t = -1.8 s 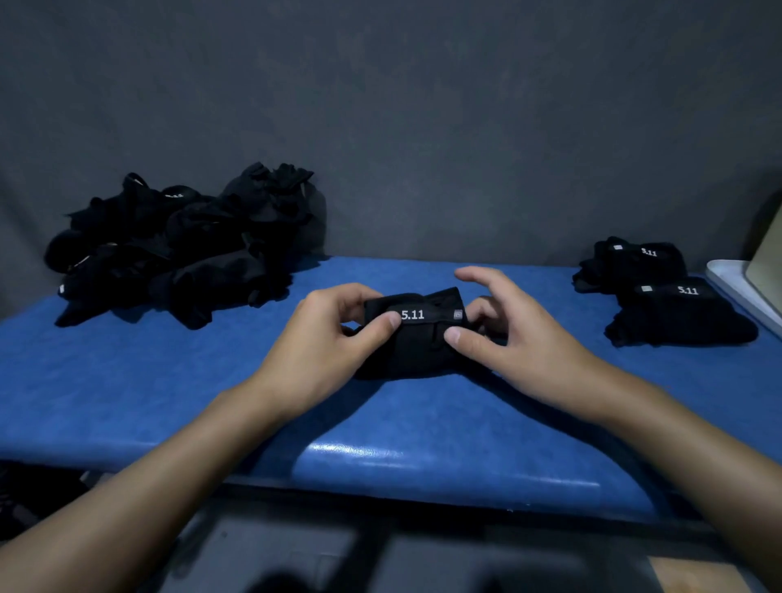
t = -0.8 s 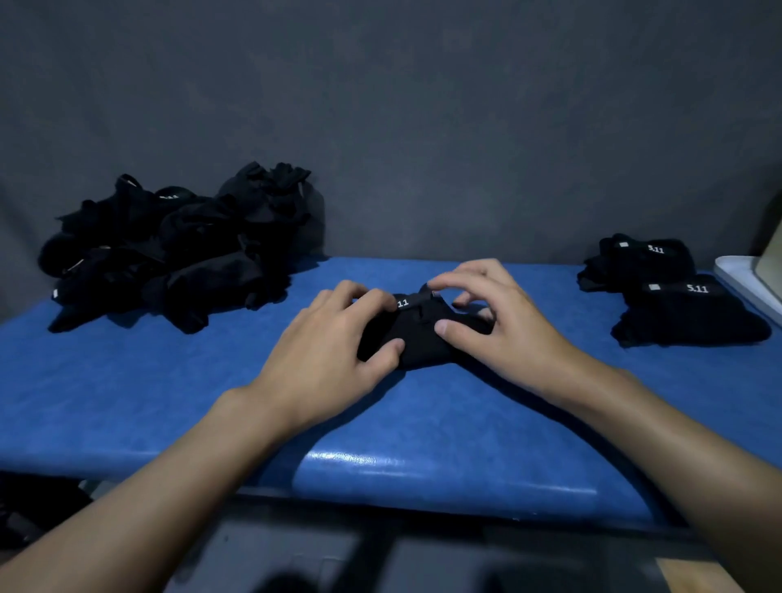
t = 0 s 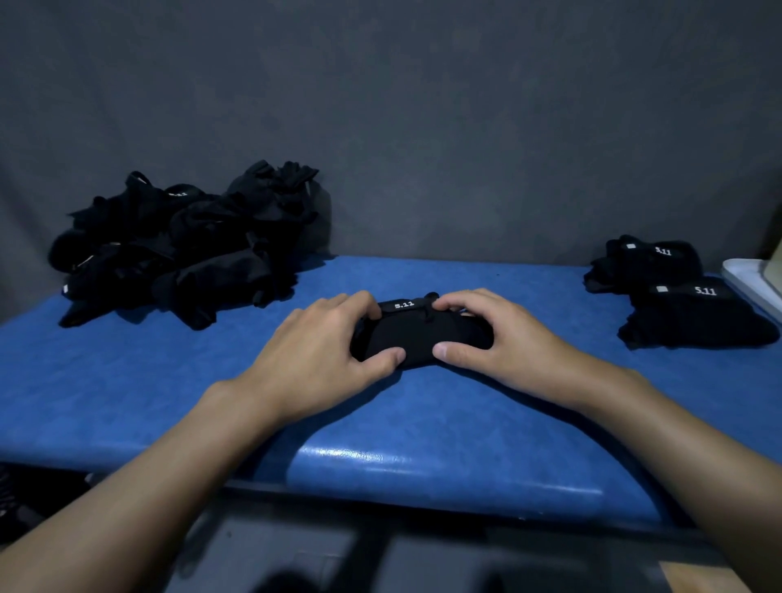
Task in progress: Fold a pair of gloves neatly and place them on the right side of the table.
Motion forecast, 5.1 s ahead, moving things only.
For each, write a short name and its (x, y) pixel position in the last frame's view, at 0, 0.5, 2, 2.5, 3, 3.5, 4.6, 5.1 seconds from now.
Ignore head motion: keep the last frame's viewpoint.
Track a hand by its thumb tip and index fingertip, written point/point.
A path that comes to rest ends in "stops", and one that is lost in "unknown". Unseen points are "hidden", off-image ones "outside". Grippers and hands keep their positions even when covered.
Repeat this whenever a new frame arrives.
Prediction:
folded pair of black gloves: (418, 333) (515, 369) (683, 360) (682, 362) (686, 357) (759, 373) stops
black fingerless glove, grey palm: (220, 282) (220, 282) hidden hidden hidden hidden (208, 274) (259, 261)
left hand: (403, 351)/(378, 324) (518, 384)/(487, 354) (750, 381)/(708, 335) (757, 384)/(707, 337) (769, 385)/(725, 329) (660, 330)/(624, 291) (200, 275)/(202, 256) (228, 249)/(235, 239)
right hand: (433, 350)/(430, 309) (551, 398)/(542, 347) outside outside outside (685, 338)/(691, 285) (242, 279)/(240, 259) (293, 252)/(282, 237)

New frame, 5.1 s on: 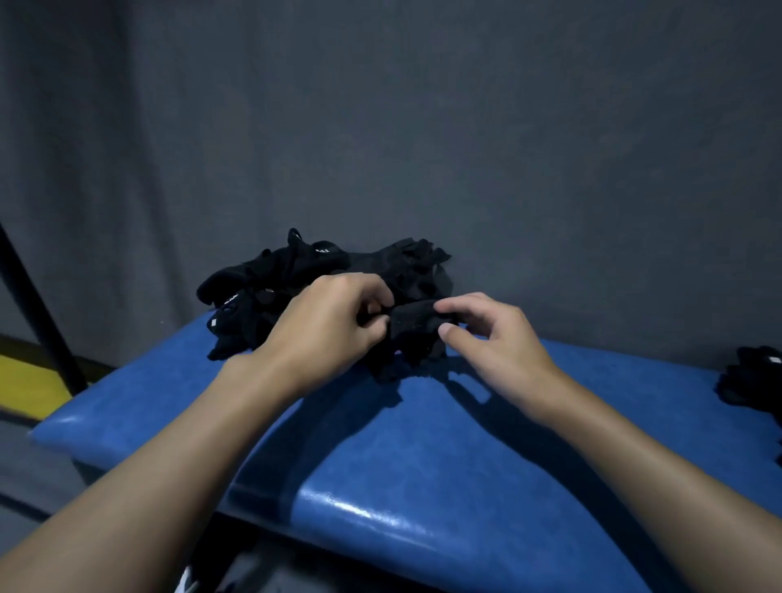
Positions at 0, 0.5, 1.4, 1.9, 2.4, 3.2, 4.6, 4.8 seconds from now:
black fingerless glove, grey palm: (409, 330) (543, 397) (572, 426) (568, 403) (566, 420) (574, 437) stops
left hand: (383, 315)/(391, 306) (500, 359)/(508, 355) (558, 395)/(530, 392) (536, 373)/(499, 387) (557, 425)/(539, 385) (578, 463)/(543, 379) (578, 479)/(552, 396) (581, 470)/(552, 380)
right hand: (439, 325)/(430, 309) (568, 374)/(563, 357) (623, 404)/(623, 364) (622, 376)/(631, 352) (603, 430)/(606, 399) (596, 484)/(578, 409) (603, 489)/(586, 403) (605, 497)/(589, 371)

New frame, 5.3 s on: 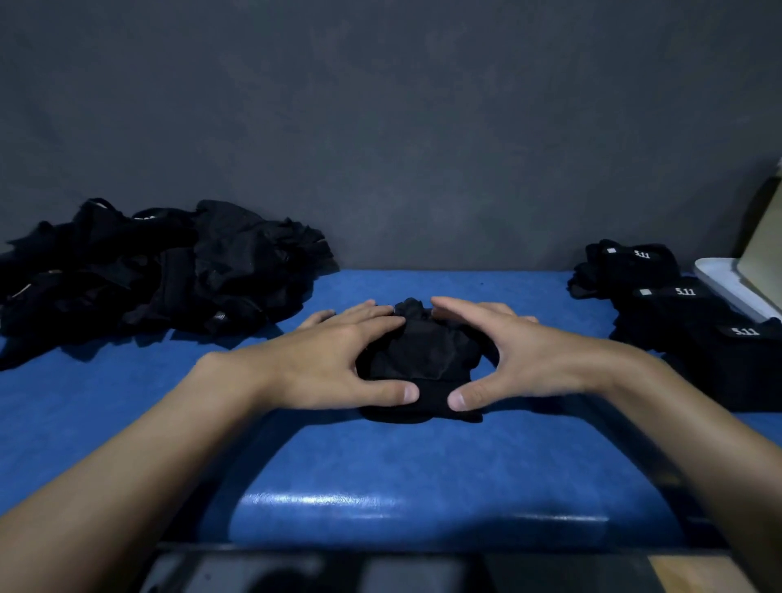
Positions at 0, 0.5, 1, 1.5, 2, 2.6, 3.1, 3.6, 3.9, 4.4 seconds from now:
black fingerless glove, grey palm: (422, 362) (420, 362) (474, 344) stops
black fingerless glove: hidden hidden hidden (221, 295) (249, 292) (281, 360) (323, 344) (375, 352) (380, 350) (376, 332)
left hand: (418, 394)/(408, 313) (403, 401)/(402, 323) (293, 314)/(304, 289) (192, 289)/(196, 246) (203, 279)/(237, 266) (287, 360)/(291, 331) (316, 330)/(322, 304) (364, 346)/(373, 319) (387, 359)/(396, 323) (393, 350)/(417, 304)
right hand: (447, 406)/(427, 296) (453, 420)/(429, 313) (384, 343)/(373, 316) (233, 312)/(224, 276) (274, 292)/(268, 214) (348, 343)/(334, 322) (393, 359)/(384, 345) (414, 332)/(408, 298) (438, 339)/(385, 315) (433, 335)/(393, 259)

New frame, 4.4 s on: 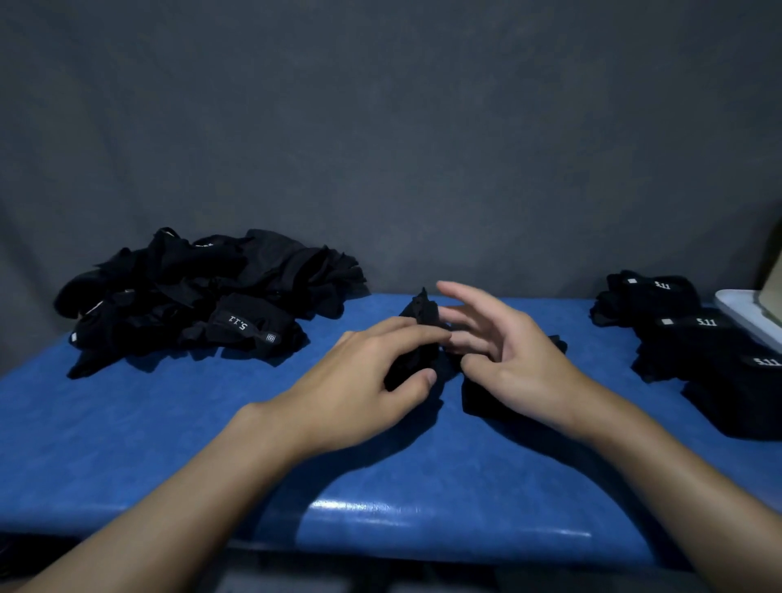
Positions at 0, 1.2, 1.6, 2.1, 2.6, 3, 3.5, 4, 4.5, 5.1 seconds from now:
black fingerless glove: (418, 352) (401, 366) (395, 365) (388, 365) (365, 350) (365, 350) (365, 350) (365, 350) (365, 350) hidden
black fingerless glove with 5.11 logo: (248, 326) (248, 326) (248, 326) (248, 326) (248, 326) (248, 326) (244, 336) (273, 370) (282, 372) (294, 364)
left hand: (433, 369)/(453, 327) (392, 354)/(384, 328) (396, 388)/(372, 331) (393, 389)/(375, 329) (361, 353)/(358, 325) (255, 337)/(259, 311) (231, 344)/(242, 302) (243, 343)/(248, 344) (257, 381)/(260, 346) (254, 369)/(270, 339)
right hand: (467, 357)/(433, 286) (418, 351)/(415, 330) (415, 367)/(408, 330) (400, 396)/(399, 339) (384, 374)/(382, 332) (291, 365)/(280, 336) (264, 361)/(261, 339) (286, 355)/(273, 331) (282, 364)/(274, 335) (304, 349)/(300, 322)

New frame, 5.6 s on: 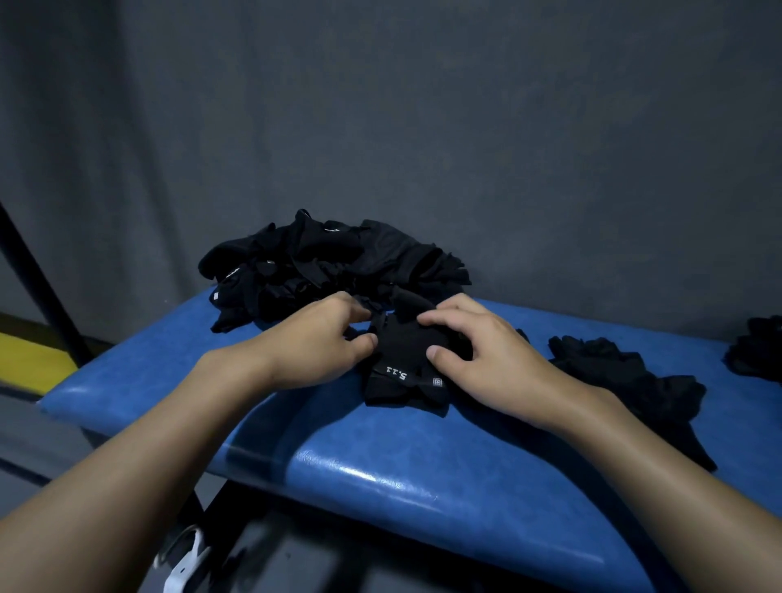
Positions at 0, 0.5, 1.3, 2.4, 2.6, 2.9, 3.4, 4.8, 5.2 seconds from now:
black fingerless glove: hidden hidden (508, 386) (510, 397) (519, 399) (520, 401) (530, 401) (524, 410) (505, 411)
black fingerless glove with 5.11 logo: (409, 352) (420, 360) (493, 316) (511, 360) (520, 360) (521, 358) (528, 353) (513, 363) (506, 363)
left hand: (378, 335)/(375, 311) (406, 367)/(412, 333) (471, 310)/(450, 255) (484, 355)/(468, 322) (521, 352)/(517, 318) (526, 402)/(544, 355) (539, 382)/(531, 350) (545, 428)/(546, 362) (502, 369)/(482, 351)
right hand: (424, 342)/(410, 314) (438, 350)/(422, 321) (516, 318)/(507, 285) (566, 359)/(556, 331) (568, 350)/(563, 338) (569, 353)/(570, 357) (574, 324)/(572, 335) (551, 347)/(547, 335) (523, 364)/(511, 341)

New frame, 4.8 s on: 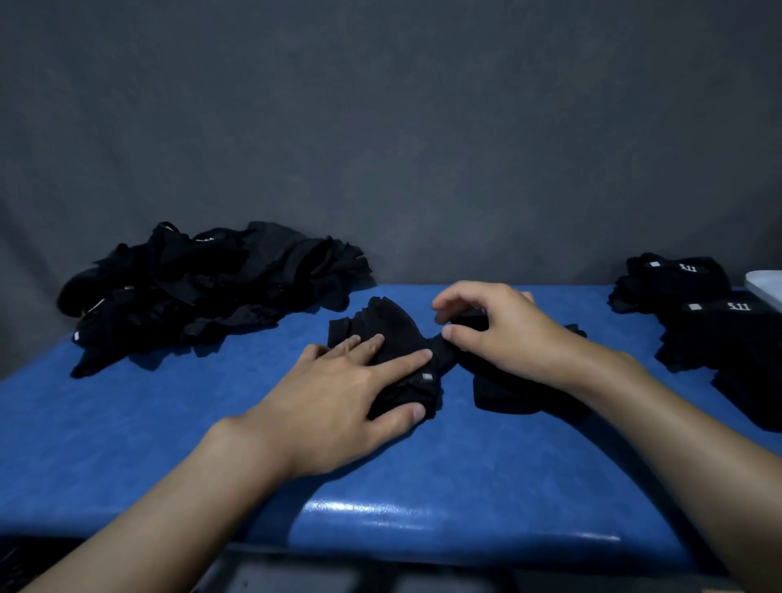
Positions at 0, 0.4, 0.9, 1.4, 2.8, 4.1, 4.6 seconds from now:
left hand: (423, 410)/(431, 340) (382, 357)/(376, 339) (380, 358)/(358, 345) (387, 357)/(354, 357) (378, 368)/(390, 336) (384, 371)/(387, 333) (380, 366)/(377, 325)
right hand: (436, 324)/(428, 313) (411, 347)/(404, 323) (411, 342)/(402, 321) (404, 338)/(395, 304) (443, 331)/(426, 302) (427, 334)/(415, 317) (397, 363)/(393, 337)

